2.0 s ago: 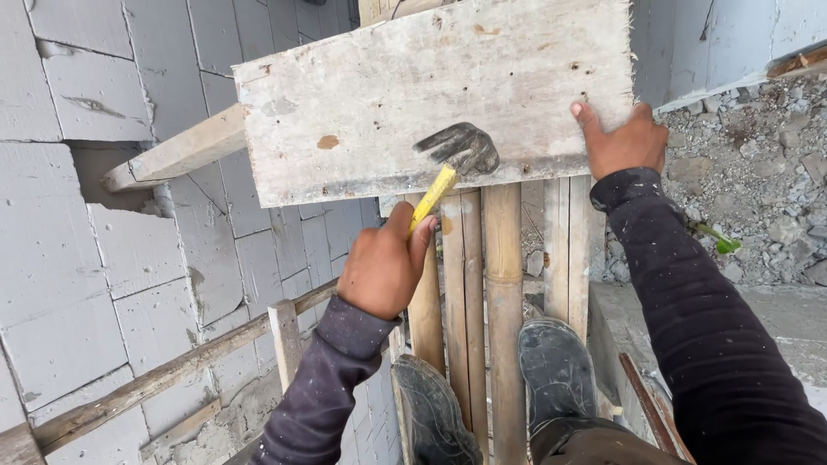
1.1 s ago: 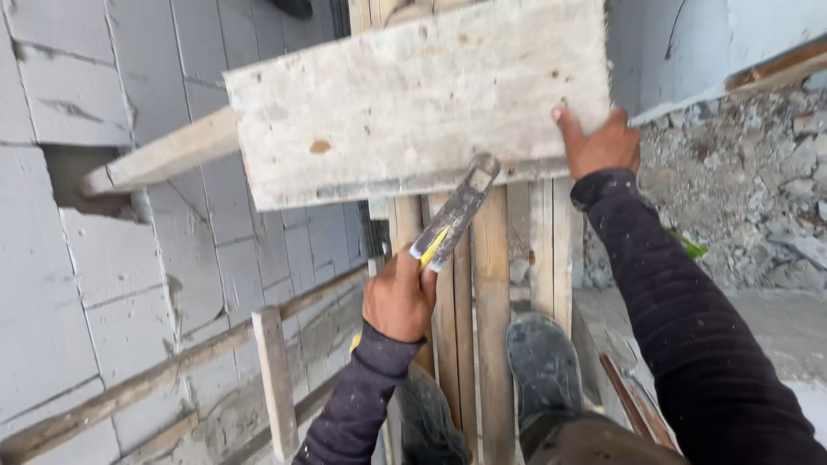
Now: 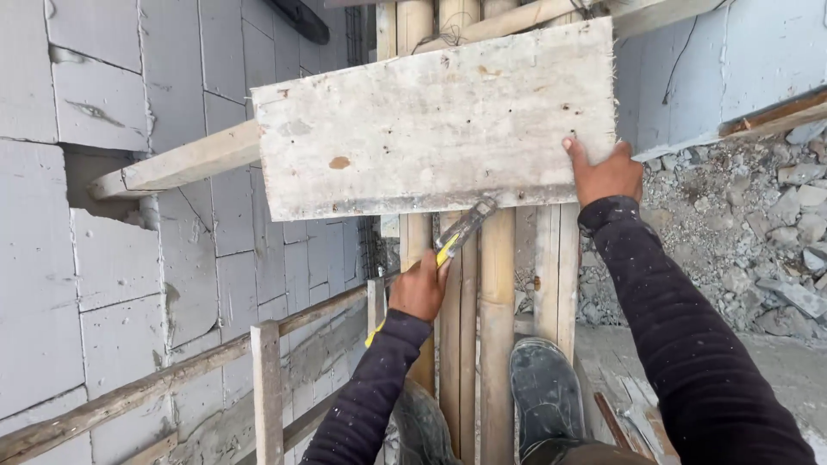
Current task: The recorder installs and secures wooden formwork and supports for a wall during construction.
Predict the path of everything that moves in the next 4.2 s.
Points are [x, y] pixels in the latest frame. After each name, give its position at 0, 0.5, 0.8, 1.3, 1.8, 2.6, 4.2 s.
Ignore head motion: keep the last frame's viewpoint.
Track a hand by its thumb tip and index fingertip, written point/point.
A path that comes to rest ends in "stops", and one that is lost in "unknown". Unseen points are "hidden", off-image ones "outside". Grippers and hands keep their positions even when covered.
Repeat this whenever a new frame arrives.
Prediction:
whitish plywood formwork panel: [437, 129] [430, 138] [427, 137] [428, 132] [421, 127] [430, 140] [404, 141]
yellow-handled claw hammer: [442, 256] [440, 259] [427, 302] [440, 256] [442, 253] [300, 384] [424, 236]
left hand: [443, 267]/[431, 269] [446, 272]/[430, 272] [434, 291]/[424, 281] [445, 266]/[432, 266] [447, 270]/[430, 265] [300, 402]/[289, 400] [420, 252]/[411, 251]
right hand: [562, 142]/[615, 156] [564, 150]/[617, 157] [561, 146]/[612, 156] [565, 140]/[613, 154] [567, 129]/[616, 136] [579, 153]/[590, 164] [572, 7]/[567, 2]

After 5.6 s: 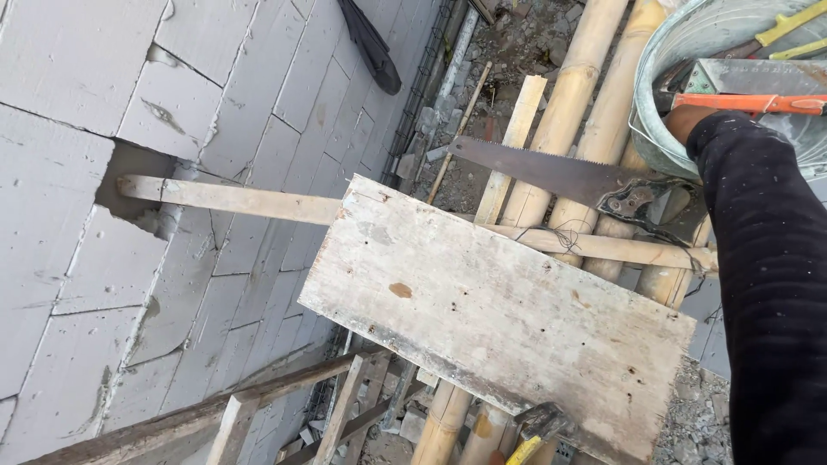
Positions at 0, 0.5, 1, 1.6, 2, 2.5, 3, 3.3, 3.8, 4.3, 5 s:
whitish plywood formwork panel: [494, 318] [494, 318] [494, 318] [494, 318] [501, 321] [495, 232] [496, 246] [486, 251] stops
yellow-handled claw hammer: hidden hidden hidden [504, 447] [302, 294] [304, 220] [483, 380] [536, 417] [553, 413] stops
small metal nail: hidden hidden hidden [707, 396] [697, 392] [709, 322] [730, 320] [741, 363] [676, 377] [665, 386] [644, 380]
right hand: [672, 130]/[678, 131] [660, 124]/[682, 121] [695, 97]/[703, 111] [696, 392]/[691, 395] [680, 365]/[684, 384] [698, 299]/[699, 316] [719, 323]/[733, 309] [763, 353]/[772, 344] [688, 381]/[683, 377] [673, 390]/[680, 394] [662, 383]/[666, 379]

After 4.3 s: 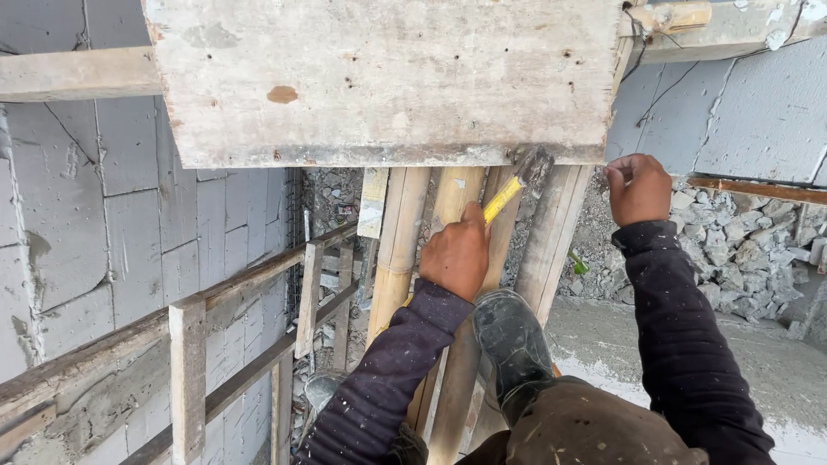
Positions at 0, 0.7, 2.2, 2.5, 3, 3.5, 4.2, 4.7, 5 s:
whitish plywood formwork panel: [388, 71] [388, 71] [388, 71] [388, 71] [388, 71] [388, 71] [415, 68] [431, 61] [423, 62]
yellow-handled claw hammer: [499, 201] [497, 203] [540, 215] [551, 223] [551, 207] [558, 167] [288, 233] [278, 241] [279, 249]
small metal nail: [603, 165] [584, 153] [597, 160] hidden hidden hidden hidden hidden hidden
left hand: [487, 230]/[472, 228] [487, 229]/[470, 225] [538, 228]/[512, 228] [552, 231]/[531, 225] [544, 226]/[529, 221] [542, 218]/[524, 210] [310, 234]/[310, 249] [296, 240]/[309, 259] [293, 244]/[306, 262]
right hand: [611, 167]/[617, 169] [602, 150]/[605, 145] [597, 164]/[603, 157] [599, 166]/[609, 155] [606, 164]/[618, 154] [609, 166]/[617, 149] [602, 96]/[634, 95] [603, 76]/[604, 102] [576, 109]/[563, 135]

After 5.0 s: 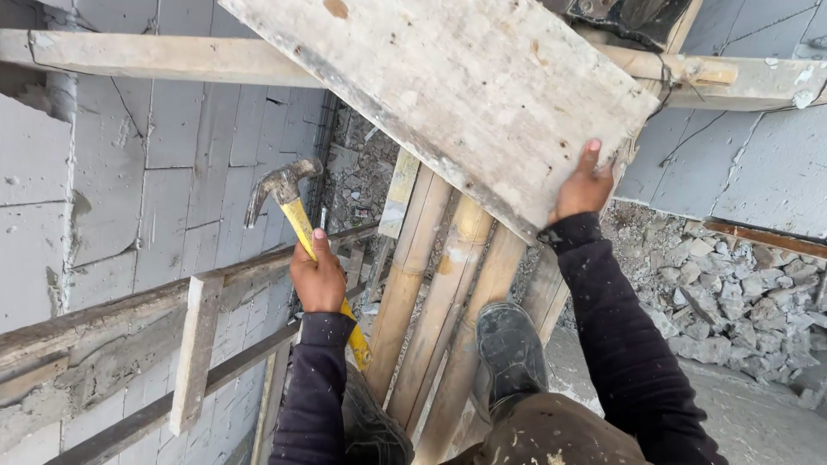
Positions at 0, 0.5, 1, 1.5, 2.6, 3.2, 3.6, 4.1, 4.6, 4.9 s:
whitish plywood formwork panel: [459, 80] [403, 94] [412, 89] [426, 64] [431, 66] [443, 45] [432, 69] [442, 56] [432, 72] [439, 77]
yellow-handled claw hammer: [304, 235] [442, 256] [511, 261] [516, 263] [505, 277] [507, 274] [492, 282] [476, 312] [457, 362] [498, 308]
left hand: [317, 232]/[326, 251] [448, 263]/[432, 272] [515, 277]/[487, 281] [517, 288]/[497, 280] [498, 294]/[476, 285] [501, 301]/[485, 288] [490, 289]/[478, 280] [486, 307]/[476, 298] [463, 309]/[458, 315] [502, 317]/[486, 302]
right hand: [599, 141]/[584, 164] [574, 123]/[575, 133] [582, 128]/[572, 144] [585, 130]/[573, 141] [587, 132]/[576, 149] [592, 130]/[584, 139] [590, 128]/[583, 135] [585, 141]/[577, 146] stops

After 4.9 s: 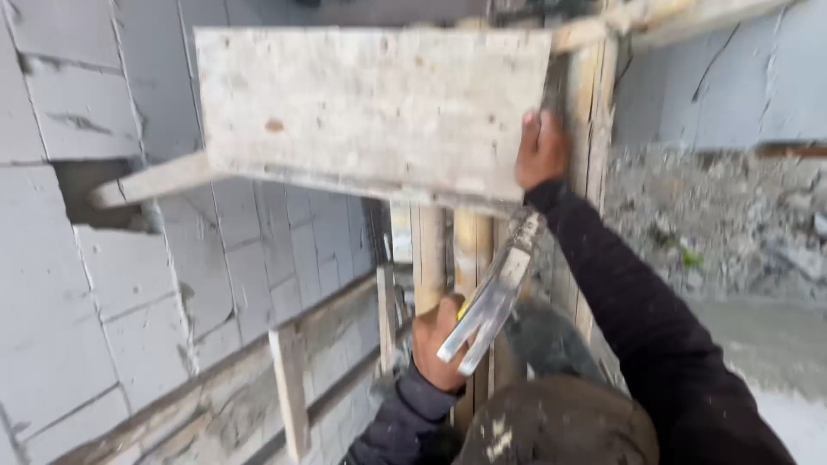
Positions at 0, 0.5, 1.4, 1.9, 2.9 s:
whitish plywood formwork panel: [372, 114] [373, 103] [360, 83] [362, 103] [372, 93]
yellow-handled claw hammer: [473, 310] [460, 332] [473, 257] [466, 274] [443, 298]
left hand: [477, 318]/[461, 307] [472, 303]/[458, 299] [479, 277]/[464, 275] [475, 272]/[461, 273] [448, 304]/[433, 299]
right hand: [527, 115]/[528, 127] [532, 115]/[533, 126] [531, 103]/[531, 113] [528, 109]/[530, 120] [510, 93]/[529, 108]

